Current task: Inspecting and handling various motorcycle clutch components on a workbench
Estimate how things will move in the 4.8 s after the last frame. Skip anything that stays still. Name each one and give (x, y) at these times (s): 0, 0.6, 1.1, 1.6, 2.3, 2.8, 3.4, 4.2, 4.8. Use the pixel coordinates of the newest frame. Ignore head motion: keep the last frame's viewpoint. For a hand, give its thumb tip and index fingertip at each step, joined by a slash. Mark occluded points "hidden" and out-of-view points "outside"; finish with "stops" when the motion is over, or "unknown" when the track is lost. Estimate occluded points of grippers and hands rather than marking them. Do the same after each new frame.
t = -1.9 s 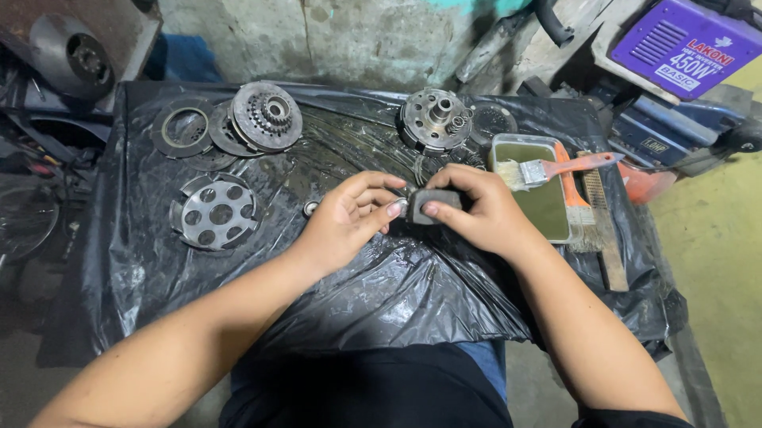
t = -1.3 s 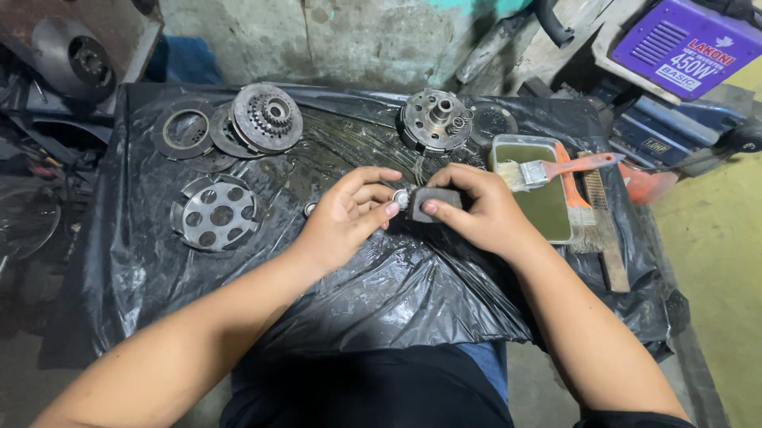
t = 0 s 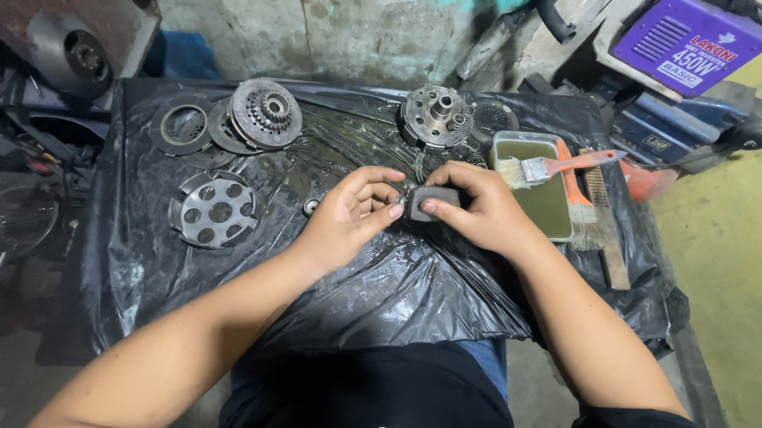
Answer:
left hand: (400, 210)/(399, 175) (399, 208)/(398, 173) (398, 209)/(399, 176) (399, 206)/(400, 175) (392, 202)/(395, 174) (395, 203)/(397, 175) (400, 212)/(399, 178) (396, 207)/(397, 173) (391, 196)/(389, 182)

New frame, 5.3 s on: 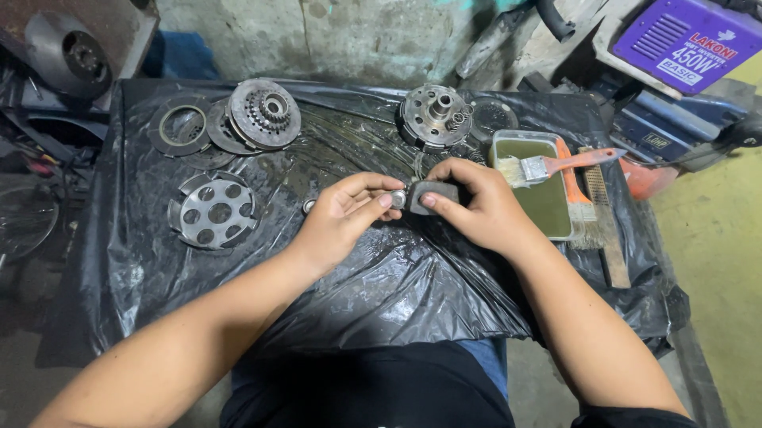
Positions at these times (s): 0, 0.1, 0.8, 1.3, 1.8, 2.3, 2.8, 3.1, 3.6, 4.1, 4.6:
small dark scrub brush: (433, 197) (433, 197) (437, 197) (435, 198) (437, 198) (469, 170) (477, 194) (466, 186) (437, 195) (427, 202) (430, 200)
small silver metal cap: (396, 199) (396, 199) (395, 199) (397, 203) (396, 203) (399, 203) (418, 245) (401, 238) (390, 196) (392, 198) (394, 201)
left hand: (391, 199)/(400, 184) (391, 199)/(400, 184) (397, 204)/(401, 181) (397, 208)/(401, 186) (397, 207)/(401, 186) (395, 209)/(401, 188) (412, 253)/(422, 231) (396, 247)/(404, 222) (392, 209)/(393, 181) (389, 208)/(389, 169) (389, 205)/(393, 176)
right hand: (424, 198)/(429, 186) (424, 198)/(429, 185) (427, 196)/(431, 180) (424, 198)/(429, 180) (426, 198)/(429, 179) (478, 160)/(472, 147) (457, 218)/(470, 164) (455, 201)/(459, 174) (422, 211)/(428, 178) (415, 220)/(422, 185) (415, 217)/(422, 184)

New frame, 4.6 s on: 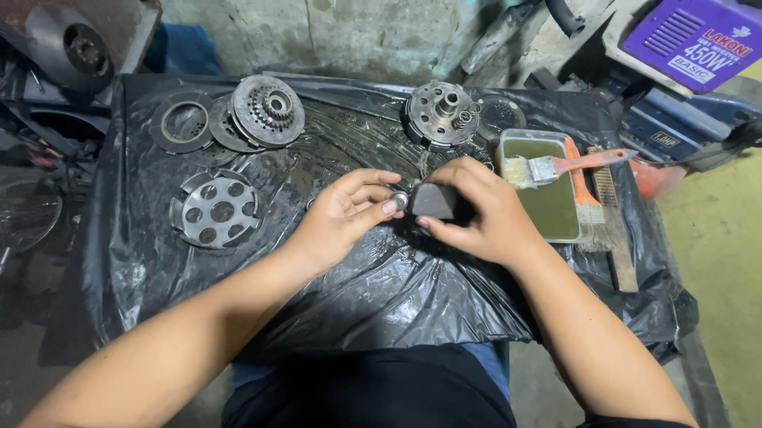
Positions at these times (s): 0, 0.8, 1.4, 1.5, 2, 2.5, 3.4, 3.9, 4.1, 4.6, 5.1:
small dark scrub brush: (436, 201) (433, 216) (434, 214) (435, 205) (438, 208) (438, 200) (437, 202) (438, 213) (439, 206) (439, 219) (439, 207)
left hand: (394, 206)/(397, 176) (394, 203)/(396, 177) (394, 203)/(397, 177) (395, 204)/(398, 177) (395, 204)/(399, 176) (395, 210)/(400, 180) (397, 210)/(396, 179) (397, 210)/(399, 185) (397, 210)/(399, 184) (398, 213)/(402, 189) (397, 215)/(400, 194)
right hand: (420, 219)/(427, 184) (418, 234)/(421, 199) (418, 234)/(420, 198) (421, 226)/(425, 191) (420, 228)/(424, 194) (423, 217)/(425, 182) (421, 222)/(425, 184) (420, 232)/(420, 195) (420, 227)/(424, 189) (421, 238)/(417, 203) (423, 228)/(425, 192)

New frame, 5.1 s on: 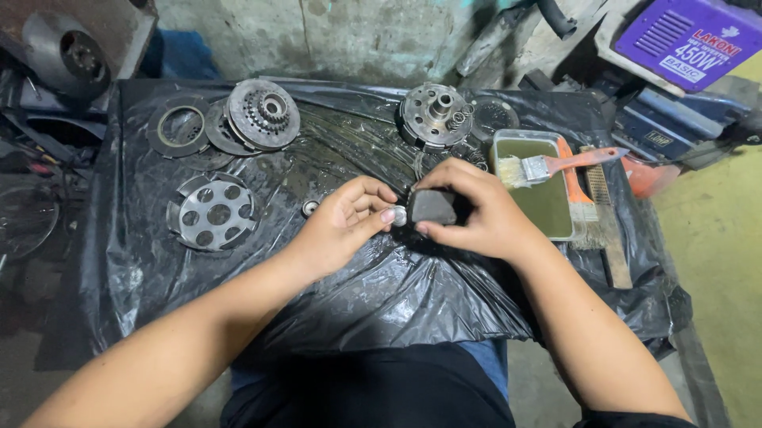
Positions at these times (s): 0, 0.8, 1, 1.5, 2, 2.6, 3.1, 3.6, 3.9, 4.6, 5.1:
small dark scrub brush: (432, 207) (432, 217) (433, 206) (431, 225) (431, 208) (430, 224) (431, 215) (431, 219) (429, 225) (446, 190) (444, 191)
small silver metal cap: (398, 215) (397, 213) (398, 216) (395, 218) (397, 220) (395, 219) (395, 216) (397, 216) (393, 213) (368, 176) (354, 159)
left hand: (392, 215)/(394, 195) (390, 210)/(392, 194) (391, 213)/(393, 196) (389, 212)/(393, 194) (392, 214)/(393, 197) (393, 212)/(394, 196) (390, 210)/(392, 194) (391, 211)/(393, 195) (389, 207)/(390, 193) (369, 186)/(362, 166) (348, 162)/(357, 156)
right hand: (417, 227)/(418, 192) (413, 239)/(414, 202) (417, 225)/(420, 190) (415, 245)/(412, 211) (416, 229)/(415, 194) (414, 246)/(412, 212) (414, 235)/(413, 201) (414, 240)/(412, 205) (415, 243)/(410, 211) (432, 206)/(434, 168) (431, 206)/(434, 169)

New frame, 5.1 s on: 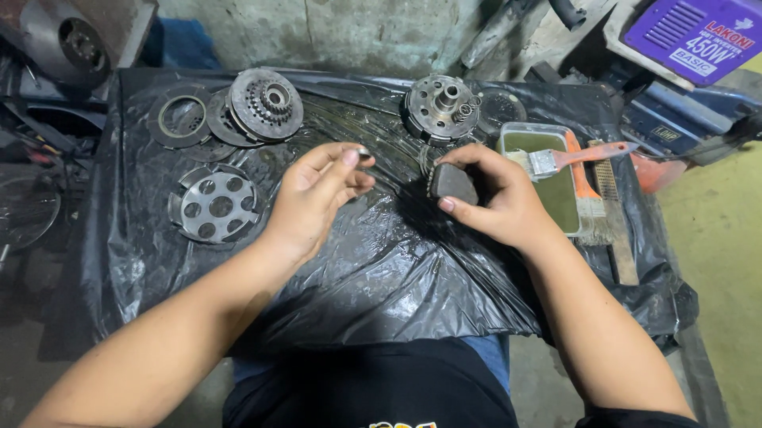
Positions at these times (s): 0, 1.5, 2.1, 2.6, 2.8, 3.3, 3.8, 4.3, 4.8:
small dark scrub brush: (452, 185) (450, 189) (457, 175) (531, 142) (531, 144) (462, 170) (448, 183) (459, 178) (468, 196)
small round ball bearing: hidden (316, 200) (315, 200) (316, 203) (317, 203) hidden hidden hidden (404, 192)
left hand: (354, 156)/(363, 149) (311, 194)/(309, 193) (311, 196)/(309, 195) (324, 187)/(312, 187) (326, 190)/(317, 187) (337, 170)/(329, 169) (339, 175)/(332, 174) (342, 176)/(344, 165) (390, 214)/(399, 180)
right hand: (439, 201)/(442, 164) (436, 202)/(439, 166) (453, 186)/(452, 151) (506, 141)/(513, 111) (517, 131)/(519, 121) (456, 193)/(460, 152) (448, 207)/(456, 173) (445, 199)/(444, 155) (443, 209)/(419, 191)

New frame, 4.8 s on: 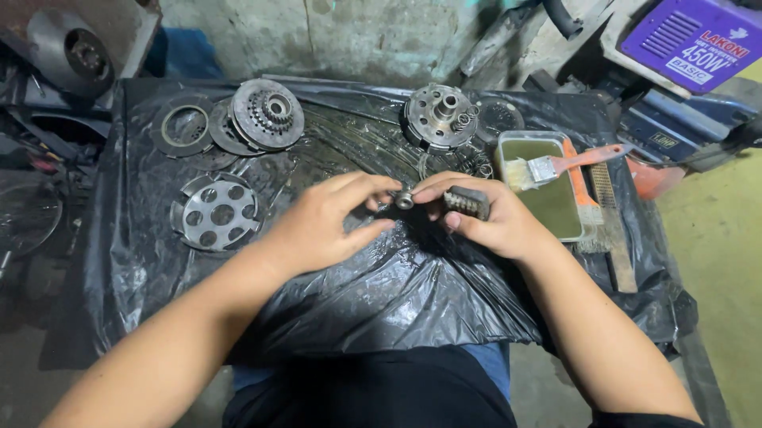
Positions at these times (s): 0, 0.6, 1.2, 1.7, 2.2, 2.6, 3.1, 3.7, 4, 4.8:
small dark scrub brush: (467, 203) (455, 206) (450, 205) (434, 210) (430, 211) (430, 206) (428, 202) (430, 208) (439, 193) (448, 184)
small round ball bearing: (404, 200) (395, 207) (391, 197) (396, 206) (394, 201) (395, 201) (381, 183) (392, 196) (392, 196) (416, 224)
left hand: (390, 221)/(398, 188) (394, 219)/(400, 195) (390, 209)/(396, 183) (395, 218)/(399, 192) (391, 208)/(399, 186) (390, 214)/(395, 179) (379, 190)/(384, 164) (387, 207)/(388, 179) (388, 208)/(390, 182) (413, 238)/(433, 204)
right hand: (442, 217)/(418, 198) (439, 219)/(415, 202) (439, 217)/(421, 191) (425, 216)/(426, 188) (424, 221)/(421, 191) (425, 218)/(423, 176) (422, 217)/(423, 187) (428, 218)/(425, 195) (433, 204)/(436, 176) (444, 196)/(449, 167)

